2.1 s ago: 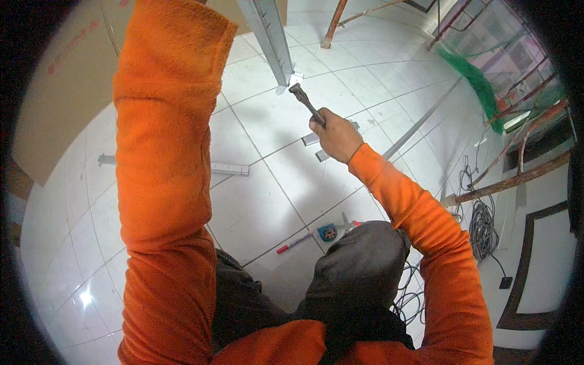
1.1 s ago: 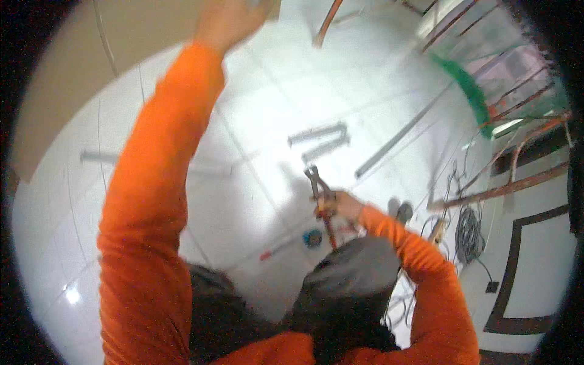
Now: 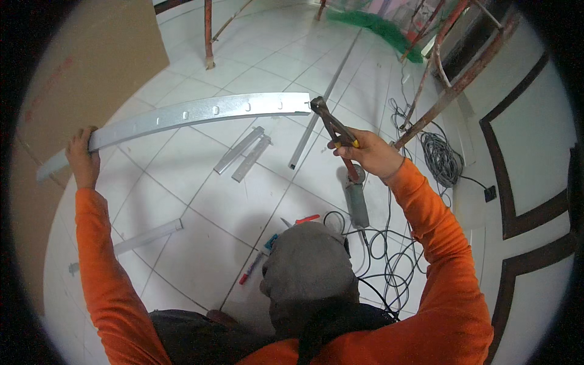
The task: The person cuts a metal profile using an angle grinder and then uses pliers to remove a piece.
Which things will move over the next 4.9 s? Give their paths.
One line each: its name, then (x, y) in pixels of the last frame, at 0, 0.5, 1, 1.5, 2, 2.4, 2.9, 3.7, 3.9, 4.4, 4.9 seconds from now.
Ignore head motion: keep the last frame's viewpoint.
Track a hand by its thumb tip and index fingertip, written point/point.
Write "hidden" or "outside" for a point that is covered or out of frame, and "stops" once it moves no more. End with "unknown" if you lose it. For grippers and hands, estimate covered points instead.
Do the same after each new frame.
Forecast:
long silver metal profile: (169, 117) (159, 123) (160, 121) (109, 115) (105, 142) (147, 173) (94, 153) (100, 146) (100, 149) (129, 160) (117, 151)
red-handled end-cutting pliers: (343, 141) (338, 146) (337, 146) (249, 171) (224, 184) (237, 174) (227, 182) (211, 184) (206, 187) (230, 172) (212, 177)
left hand: (87, 146)/(91, 128) (84, 148)/(88, 129) (81, 143)/(84, 126) (51, 109)/(67, 95) unknown
right hand: (340, 152)/(333, 140) (338, 158)/(334, 153) (333, 158)/(328, 149) (246, 187)/(240, 172) (222, 197)/(215, 178) (243, 188)/(246, 184) (232, 194)/(228, 190) (214, 200)/(199, 178) (211, 201)/(191, 179) (237, 185)/(234, 179) (218, 192)/(204, 177)

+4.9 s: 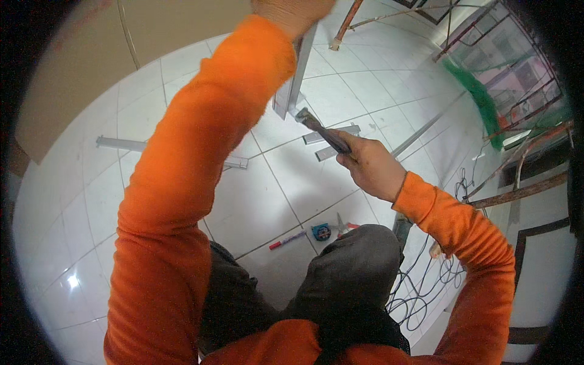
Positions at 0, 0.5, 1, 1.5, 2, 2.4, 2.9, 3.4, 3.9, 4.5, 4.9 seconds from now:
long silver metal profile: (299, 62) (284, 39) (260, 27) (260, 33) (247, 33) (238, 33) (245, 32) (265, 29) (232, 42) (210, 52) (242, 64)
red-handled end-cutting pliers: (338, 144) (325, 157) (330, 149) (328, 144) (325, 152) (325, 141) (322, 127) (327, 115) (332, 120) (344, 123) (388, 83)
right hand: (337, 160)/(328, 139) (322, 168)/(317, 150) (327, 161)/(323, 139) (327, 155)/(325, 120) (321, 165)/(313, 137) (323, 155)/(319, 119) (323, 143)/(318, 107) (332, 131)/(329, 113) (339, 139)/(341, 134) (343, 127)/(341, 106) (366, 78)/(367, 55)

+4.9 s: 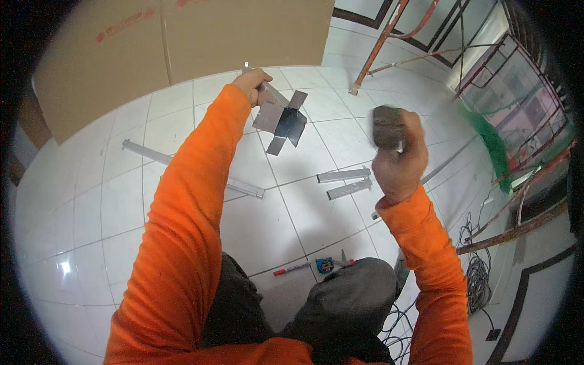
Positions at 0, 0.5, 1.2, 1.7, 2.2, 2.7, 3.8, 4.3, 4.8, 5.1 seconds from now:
long silver metal profile: (272, 102) (274, 102) (248, 68) (261, 57) (270, 43) (280, 22) (279, 19) (282, 21) (346, 46) (331, 41)
red-handled end-cutting pliers: (390, 132) (355, 114) (325, 192) (331, 164) (338, 155) (357, 133) (361, 130) (360, 130) (358, 130) (356, 141)
left hand: (267, 72)/(262, 77) (269, 73)/(266, 79) (200, 21)/(215, 30) outside outside outside outside outside outside unknown
right hand: (373, 127)/(374, 109) (358, 119)/(356, 101) (319, 202)/(311, 186) (328, 177)/(325, 152) (331, 160)/(328, 160) (348, 134)/(345, 137) (350, 135)/(348, 120) (350, 134)/(347, 137) (346, 130)/(347, 142) (346, 141)/(340, 142)

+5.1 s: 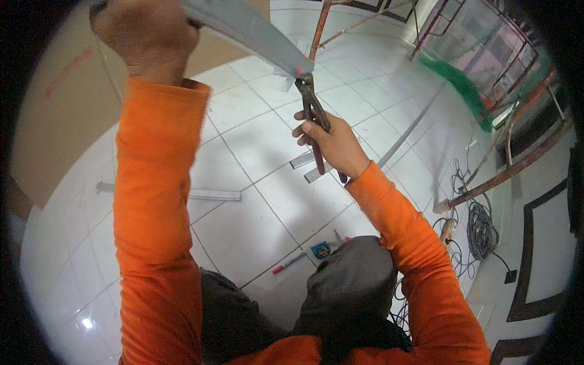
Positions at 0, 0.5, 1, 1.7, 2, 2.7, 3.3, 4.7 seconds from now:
long silver metal profile: (233, 22) (186, 54) (204, 56) (212, 50) (200, 44) (218, 31) (250, 29) (192, 80)
red-handled end-cutting pliers: (316, 119) (317, 131) (323, 136) (318, 141) (309, 141) (302, 126) (317, 107) (341, 153)
right hand: (304, 122)/(300, 125) (314, 142)/(304, 132) (314, 146)/(310, 135) (312, 145)/(303, 141) (305, 150)/(298, 146) (291, 124)/(286, 125) (303, 108)/(307, 120) (330, 158)/(325, 146)

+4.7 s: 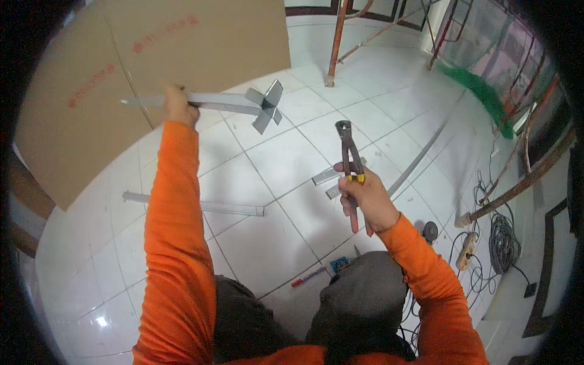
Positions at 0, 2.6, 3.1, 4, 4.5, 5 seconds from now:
long silver metal profile: (212, 101) (196, 191) (177, 178) (211, 115) (246, 86) (263, 122)
red-handled end-cutting pliers: (353, 171) (342, 235) stops
red-handled scissors: hidden (362, 266) (361, 243) (351, 170) (272, 103) hidden
left hand: (177, 82)/(179, 82) (131, 141)/(138, 144) (157, 155)/(164, 163) (208, 105)/(219, 108) (223, 91)/(240, 102) (251, 100)/(249, 98)
right hand: (342, 176)/(339, 164) (358, 255)/(366, 244) (352, 252)/(358, 242) (337, 187)/(336, 169) (267, 76)/(275, 66) (249, 4)/(283, 3)

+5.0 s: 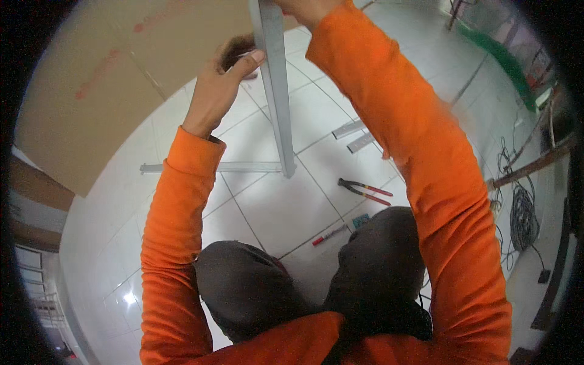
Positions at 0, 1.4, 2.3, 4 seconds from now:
long silver metal profile: (274, 68) (269, 106) (287, 121) (254, 123)
red-handled scissors: hidden (354, 184) (345, 180) (328, 141)
left hand: (258, 47)/(257, 47) (220, 36)/(228, 36) (227, 46)/(245, 52) (76, 144)/(119, 57)
right hand: outside (349, 197)/(352, 192) (341, 196)/(348, 179) (326, 154)/(333, 148)

